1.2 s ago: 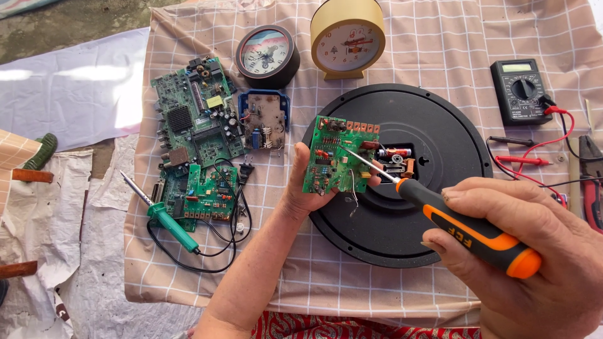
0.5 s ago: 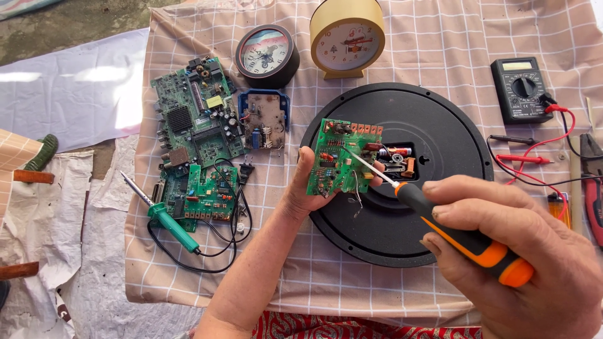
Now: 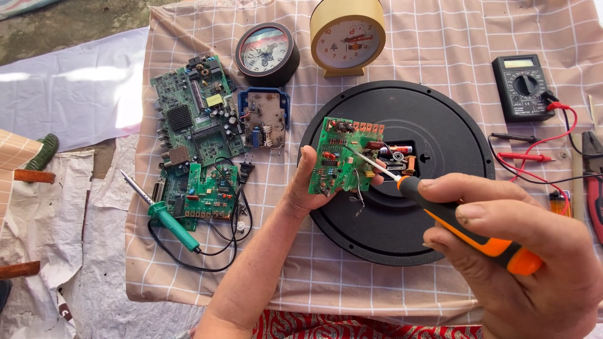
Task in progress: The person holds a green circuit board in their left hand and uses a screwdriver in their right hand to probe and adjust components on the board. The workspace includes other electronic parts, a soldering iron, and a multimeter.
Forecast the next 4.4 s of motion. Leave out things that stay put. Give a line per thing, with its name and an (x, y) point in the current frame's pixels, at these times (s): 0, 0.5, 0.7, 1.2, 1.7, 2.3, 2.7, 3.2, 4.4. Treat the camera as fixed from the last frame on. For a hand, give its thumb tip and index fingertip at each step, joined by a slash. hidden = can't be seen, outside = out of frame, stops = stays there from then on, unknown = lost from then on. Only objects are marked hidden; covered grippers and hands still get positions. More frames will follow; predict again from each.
orange and black screwdriver: (443, 209) (428, 212) (428, 210) (424, 217) (431, 210) (426, 217) (433, 209) (435, 215) (428, 217)
right hand: (434, 239)/(482, 220) (455, 265)/(432, 228) (444, 272)/(436, 229) (459, 277)/(433, 237) (442, 262)/(450, 223) (424, 289)/(460, 226) (431, 238)/(434, 229) (438, 245)/(447, 236) (429, 251)/(435, 238)

